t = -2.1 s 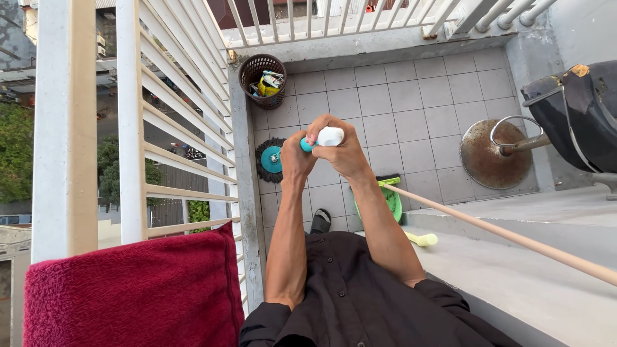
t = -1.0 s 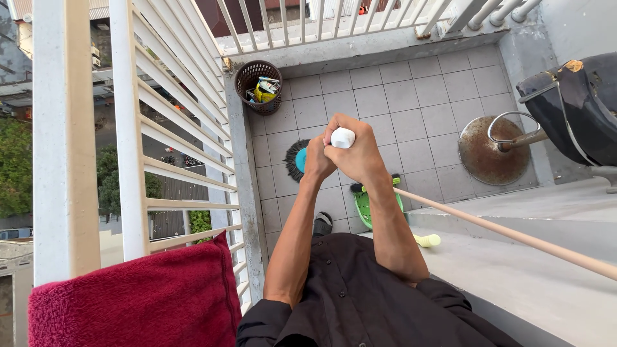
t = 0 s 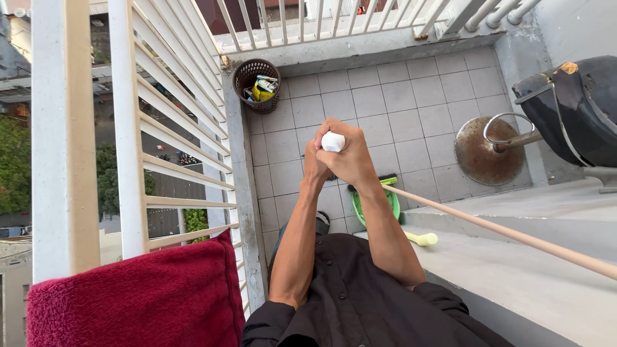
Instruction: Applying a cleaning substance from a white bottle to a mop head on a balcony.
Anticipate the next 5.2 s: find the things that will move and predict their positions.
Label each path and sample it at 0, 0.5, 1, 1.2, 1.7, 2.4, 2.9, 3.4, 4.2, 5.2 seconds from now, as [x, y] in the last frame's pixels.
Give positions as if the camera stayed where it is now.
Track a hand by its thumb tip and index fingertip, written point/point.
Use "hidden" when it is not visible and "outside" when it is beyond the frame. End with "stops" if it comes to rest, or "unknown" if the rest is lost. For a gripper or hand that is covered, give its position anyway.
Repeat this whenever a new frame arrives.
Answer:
teal spin mop with white-tipped handle: [333, 143] [323, 141] [309, 132] [308, 132] [311, 135] [328, 132] [327, 131] [327, 134] [313, 127] [280, 96]
left hand: [340, 146]/[334, 145] [326, 142]/[323, 137] [306, 138]/[301, 132] [304, 137]/[299, 130] [308, 142]/[305, 137] [337, 140]/[333, 134] [345, 139]/[339, 133] [339, 137]/[335, 135] [320, 129]/[317, 130] [282, 107]/[276, 102]
right hand: [324, 150]/[321, 145] [312, 151]/[311, 144] [297, 143]/[295, 133] [294, 143]/[294, 134] [297, 140]/[298, 134] [316, 134]/[315, 128] [315, 131]/[316, 127] [316, 138]/[316, 132] [305, 133]/[301, 126] [263, 102]/[259, 92]

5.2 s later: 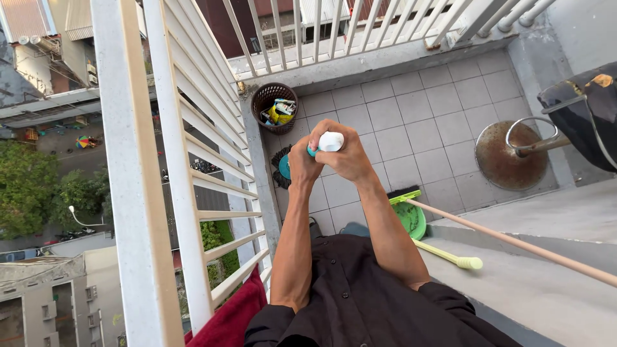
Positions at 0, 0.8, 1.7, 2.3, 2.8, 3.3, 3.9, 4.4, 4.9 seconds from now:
teal spin mop with white-tipped handle: [328, 142] [346, 138] [367, 127] [359, 124] [358, 128] [362, 133] [375, 129] [384, 128] [381, 134]
left hand: [324, 147]/[318, 143] [344, 147]/[339, 139] [366, 135]/[360, 133] [358, 132]/[352, 129] [350, 138]/[343, 134] [353, 141]/[347, 138] [370, 137]/[366, 132] [389, 137]/[380, 138] [383, 137]/[376, 137]
right hand: [318, 155]/[317, 147] [331, 144]/[334, 141] [359, 132]/[359, 128] [350, 133]/[351, 125] [348, 138]/[351, 130] [353, 138]/[355, 135] [371, 135]/[371, 131] [384, 133]/[386, 129] [380, 140]/[379, 136]

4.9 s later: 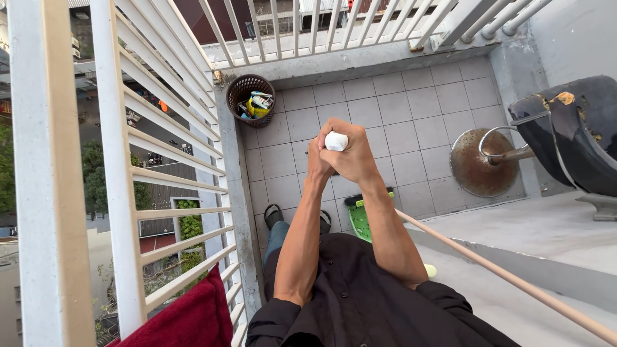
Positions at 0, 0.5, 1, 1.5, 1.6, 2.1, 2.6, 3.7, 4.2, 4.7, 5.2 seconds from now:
teal spin mop with white-tipped handle: [335, 142] [310, 132] [282, 122] [262, 121] [260, 120] [276, 118] [300, 113] [303, 115] [301, 110] [310, 108] [339, 104]
left hand: [343, 143]/[337, 142] [316, 134]/[313, 132] [285, 129]/[280, 123] [266, 127]/[261, 123] [265, 126]/[261, 121] [281, 126]/[278, 122] [313, 122]/[309, 117] [316, 121]/[312, 121] [303, 121]/[300, 115] [305, 122]/[298, 116] [330, 118]/[326, 114]
right hand: [327, 149]/[325, 145] [296, 142]/[294, 136] [264, 132]/[262, 125] [241, 131]/[237, 122] [240, 130]/[237, 122] [256, 125]/[256, 120] [284, 117]/[284, 112] [288, 118]/[287, 113] [286, 119]/[284, 109] [295, 122]/[294, 109] [326, 107]/[329, 100]

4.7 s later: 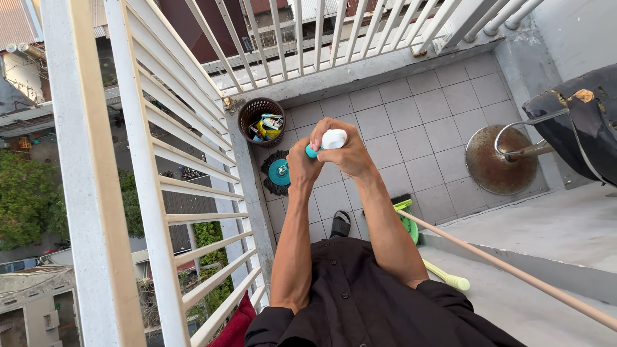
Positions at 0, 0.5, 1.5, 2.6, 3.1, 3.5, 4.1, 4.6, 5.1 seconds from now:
teal spin mop with white-tipped handle: [331, 140] [359, 132] [390, 121] [353, 105] [340, 102] [346, 95] [370, 77] [384, 69] [390, 67]
left hand: [324, 150]/[317, 145] [348, 143]/[344, 140] [390, 132]/[384, 130] [350, 121]/[343, 119] [337, 116]/[331, 111] [344, 107]/[337, 105] [368, 95]/[362, 94] [388, 84]/[380, 86] [390, 79]/[382, 81]
right hand: [320, 158]/[319, 147] [349, 140]/[351, 135] [388, 125]/[391, 120] [347, 112]/[348, 104] [331, 110]/[331, 101] [336, 97]/[338, 90] [365, 75]/[367, 69] [384, 62]/[387, 56] [388, 58]/[392, 54]

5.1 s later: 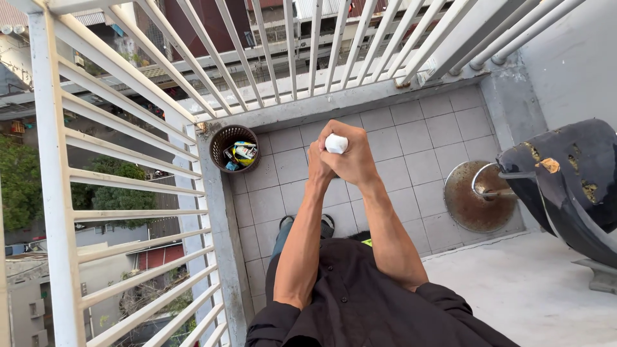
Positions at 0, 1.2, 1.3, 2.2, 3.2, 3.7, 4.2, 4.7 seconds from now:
teal spin mop with white-tipped handle: [336, 144] [338, 130] [340, 130] [348, 119] [332, 128] [326, 123] [335, 126] [346, 118]
left hand: [343, 145]/[337, 145] [324, 140]/[318, 129] [325, 139]/[319, 126] [354, 129]/[350, 115] [342, 131]/[336, 127] [329, 133]/[326, 121] [318, 135]/[313, 133] [326, 128]/[322, 125]
right hand: [324, 148]/[326, 147] [321, 144]/[325, 131] [319, 138]/[326, 129] [326, 114]/[336, 105] [306, 122]/[316, 128] [298, 119]/[304, 122] [309, 120]/[317, 122] [322, 108]/[329, 111]

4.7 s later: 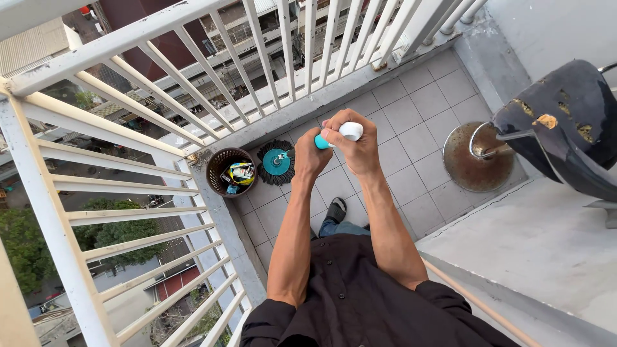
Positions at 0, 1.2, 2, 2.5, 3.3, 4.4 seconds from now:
teal spin mop with white-tipped handle: [348, 132] [403, 105] [399, 119] [371, 135] [370, 184] [384, 270]
left hand: [327, 143]/[322, 140] [384, 124]/[384, 117] [390, 138]/[388, 131] [366, 148]/[364, 140] [361, 190]/[362, 180] [371, 269]/[375, 255]
right hand: [326, 133]/[334, 134] [389, 92]/[394, 99] [385, 97]/[390, 106] [354, 113]/[358, 121] [354, 162]/[357, 172] [374, 259]/[376, 270]

